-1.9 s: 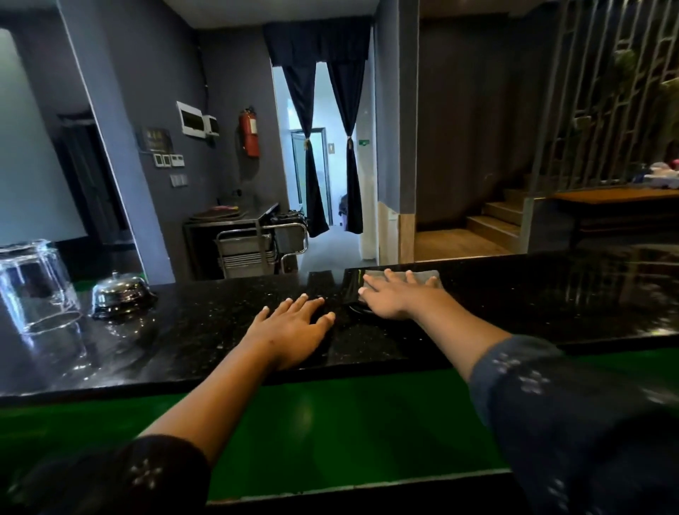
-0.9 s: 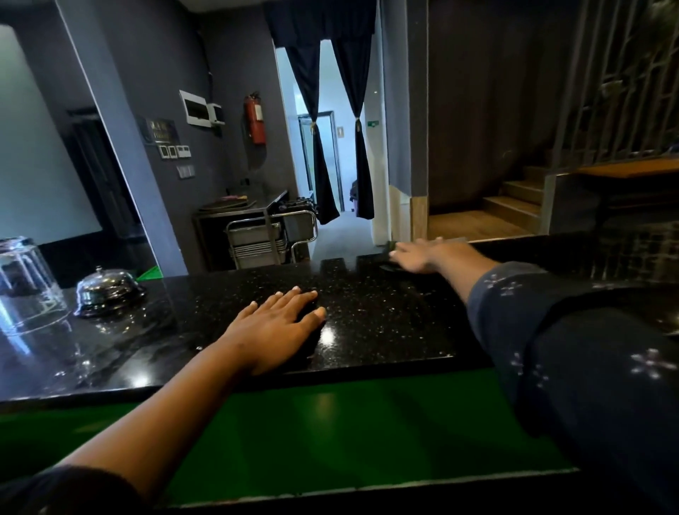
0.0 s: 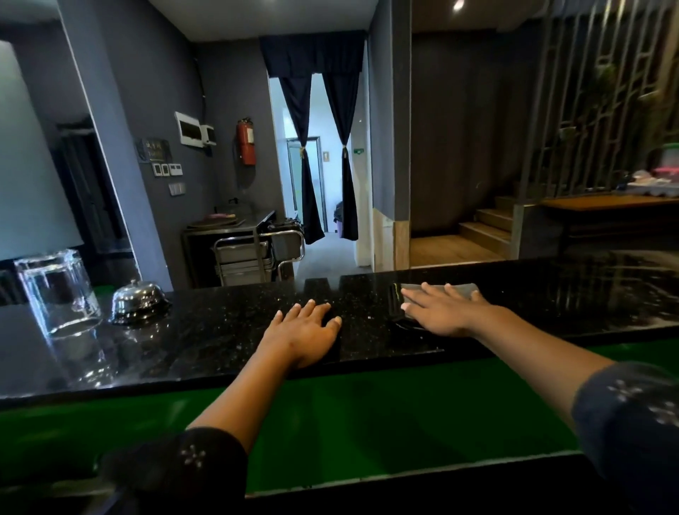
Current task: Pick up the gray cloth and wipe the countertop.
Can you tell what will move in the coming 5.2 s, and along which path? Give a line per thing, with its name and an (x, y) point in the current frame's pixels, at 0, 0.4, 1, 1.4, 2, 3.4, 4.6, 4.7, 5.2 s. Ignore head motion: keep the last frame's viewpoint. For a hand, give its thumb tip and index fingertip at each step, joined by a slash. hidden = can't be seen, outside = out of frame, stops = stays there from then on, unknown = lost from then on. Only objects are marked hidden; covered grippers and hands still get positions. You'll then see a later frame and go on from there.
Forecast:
gray folded cloth: (437, 304) (391, 317) (277, 319) (310, 311) (300, 285) (306, 336) (431, 328) (437, 320) (425, 278)
left hand: (337, 318)/(328, 300) (328, 314)/(317, 291) (197, 332)/(181, 316) (194, 331)/(180, 315) (192, 331)/(182, 314) (194, 332)/(180, 315) (362, 302)/(343, 284) (354, 305)/(334, 289) (353, 306)/(341, 291)
right hand: (403, 303)/(401, 287) (353, 322)/(354, 301) (233, 326)/(242, 306) (275, 314)/(280, 297) (266, 282)/(283, 274) (276, 336)/(277, 313) (395, 323)/(389, 303) (404, 318)/(397, 300) (396, 274)/(398, 267)

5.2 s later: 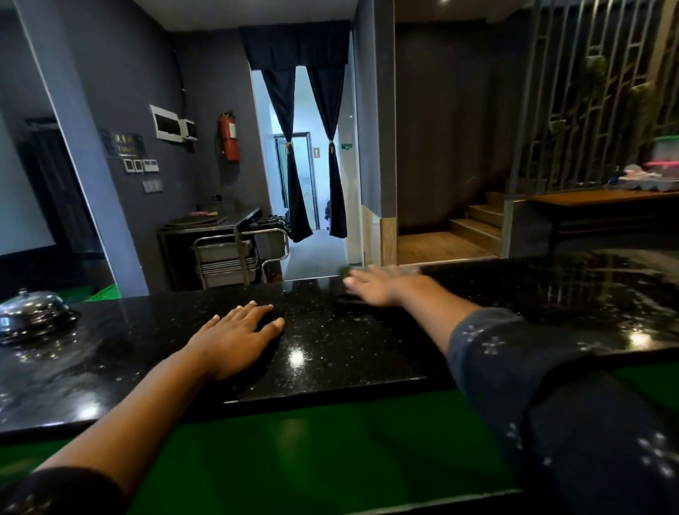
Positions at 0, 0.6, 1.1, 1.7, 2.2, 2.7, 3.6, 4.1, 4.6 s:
gray folded cloth: (380, 284) (364, 309) (418, 308) (451, 320) (441, 357) (492, 338) (519, 269) (596, 287) (659, 291)
left hand: (281, 321)/(275, 301) (281, 319)/(272, 301) (290, 321)/(273, 301) (290, 323)/(270, 302) (302, 326)/(294, 300) (394, 312)/(367, 297) (396, 316)/(370, 294) (423, 311)/(406, 293) (528, 300)/(499, 281)
right hand: (344, 280)/(352, 271) (318, 313)/(325, 294) (363, 303)/(378, 285) (398, 308)/(415, 292) (396, 336)/(395, 314) (446, 331)/(436, 305) (477, 263)/(481, 258) (553, 279)/(543, 266) (621, 285)/(601, 270)

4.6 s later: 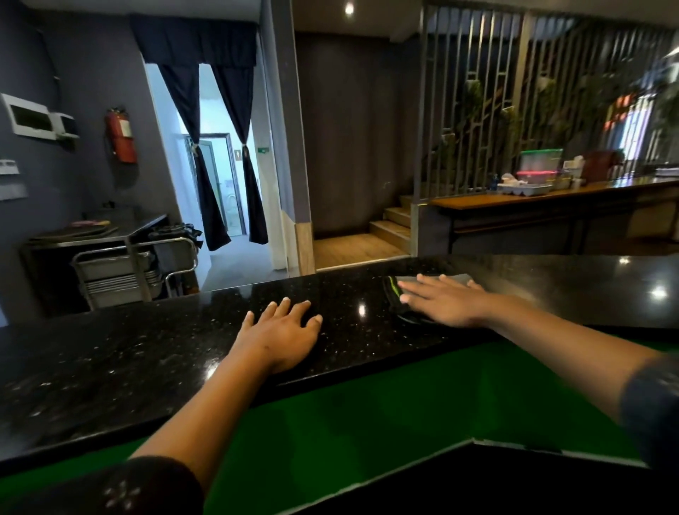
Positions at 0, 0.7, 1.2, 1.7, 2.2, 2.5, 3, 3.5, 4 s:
gray folded cloth: (433, 295) (421, 271) (418, 262) (430, 293) (366, 321) (314, 326) (297, 313) (199, 324) (145, 349)
left hand: (319, 314)/(309, 296) (319, 312)/(311, 294) (318, 313)/(311, 294) (319, 315)/(310, 296) (297, 318)/(296, 295) (336, 268)/(333, 252) (350, 305)/(341, 290) (251, 307)/(250, 292) (193, 332)/(201, 311)
right hand: (402, 293)/(399, 278) (379, 267)/(388, 263) (386, 261)/(394, 256) (405, 294)/(397, 279) (334, 323)/(329, 303) (302, 316)/(308, 302) (361, 304)/(355, 289) (354, 304)/(350, 292) (248, 336)/(238, 313)

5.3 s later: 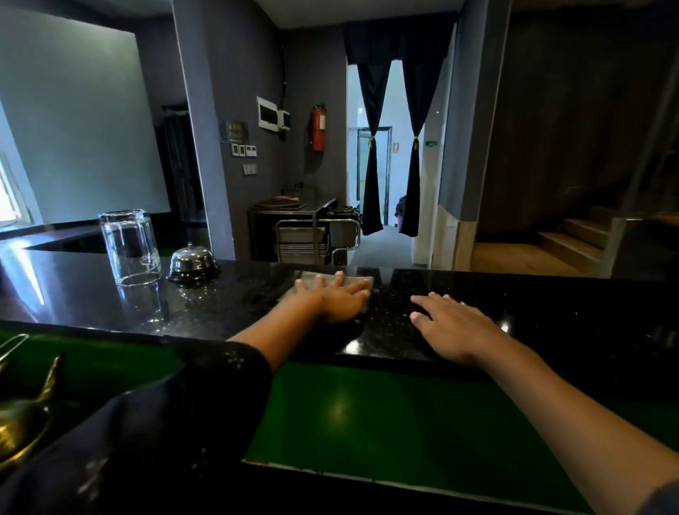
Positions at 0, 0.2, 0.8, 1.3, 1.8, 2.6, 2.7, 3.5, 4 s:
gray folded cloth: (329, 292) (384, 285) (312, 304) (317, 310) (237, 318) (237, 316) (227, 325) (205, 308) (135, 296)
left hand: (369, 291)/(369, 277) (420, 290)/(424, 277) (351, 298)/(359, 283) (357, 302)/(360, 287) (272, 308)/(281, 291) (277, 310)/(275, 298) (263, 314)/(264, 305) (171, 288)/(165, 274) (91, 280)/(85, 271)
right hand: (411, 310)/(410, 291) (411, 309)/(417, 288) (411, 311)/(416, 291) (411, 311)/(417, 292) (298, 316)/(309, 299) (298, 309)/(302, 298) (295, 307)/(300, 292) (224, 281)/(236, 268) (159, 280)/(175, 257)

